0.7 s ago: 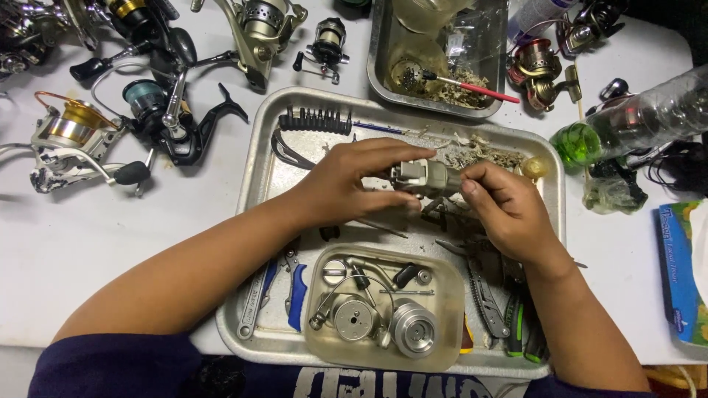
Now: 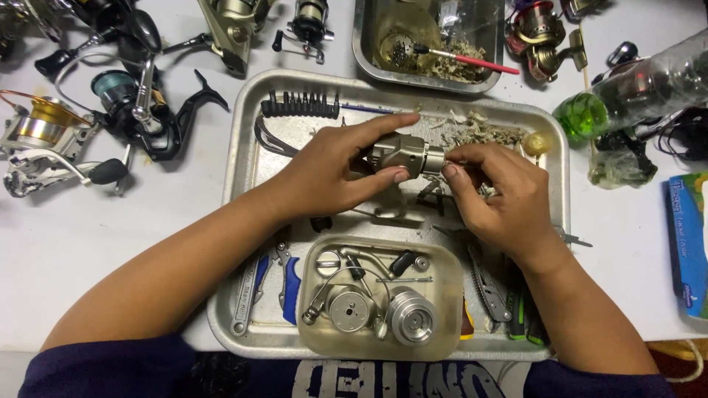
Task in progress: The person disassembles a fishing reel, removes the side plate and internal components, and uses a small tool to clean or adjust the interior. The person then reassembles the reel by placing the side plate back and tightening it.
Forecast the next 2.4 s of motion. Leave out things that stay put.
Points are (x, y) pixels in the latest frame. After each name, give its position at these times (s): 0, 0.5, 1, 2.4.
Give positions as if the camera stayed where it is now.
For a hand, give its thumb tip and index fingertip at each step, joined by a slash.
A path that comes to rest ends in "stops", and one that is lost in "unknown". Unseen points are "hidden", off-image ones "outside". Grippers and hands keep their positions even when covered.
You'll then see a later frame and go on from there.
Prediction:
left hand: (403, 175)/(414, 115) (403, 196)/(421, 132) (403, 188)/(418, 139) (403, 193)/(418, 139)
right hand: (446, 158)/(446, 153) (451, 166)/(449, 160) (455, 164)/(452, 171) (452, 171)/(456, 165)

